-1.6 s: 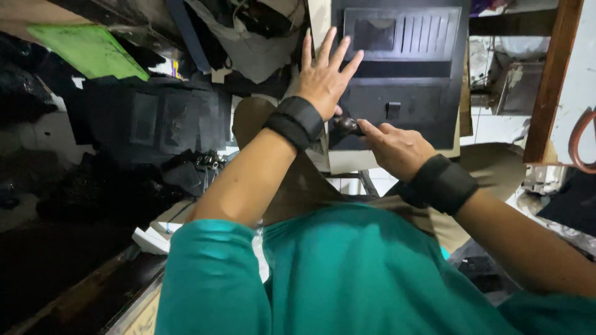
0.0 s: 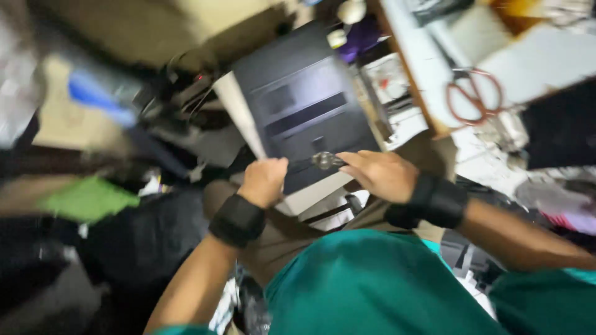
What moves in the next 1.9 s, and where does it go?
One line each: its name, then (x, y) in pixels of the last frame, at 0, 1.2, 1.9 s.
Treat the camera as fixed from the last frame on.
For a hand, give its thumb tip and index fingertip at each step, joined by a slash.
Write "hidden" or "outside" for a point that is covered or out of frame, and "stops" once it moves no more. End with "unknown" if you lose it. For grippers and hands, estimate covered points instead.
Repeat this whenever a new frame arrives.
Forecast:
black leather organizer panel with card slots: (304, 108) (294, 116) (288, 112)
left hand: (283, 184)/(281, 173) (326, 179)/(323, 188) (300, 148)/(299, 156)

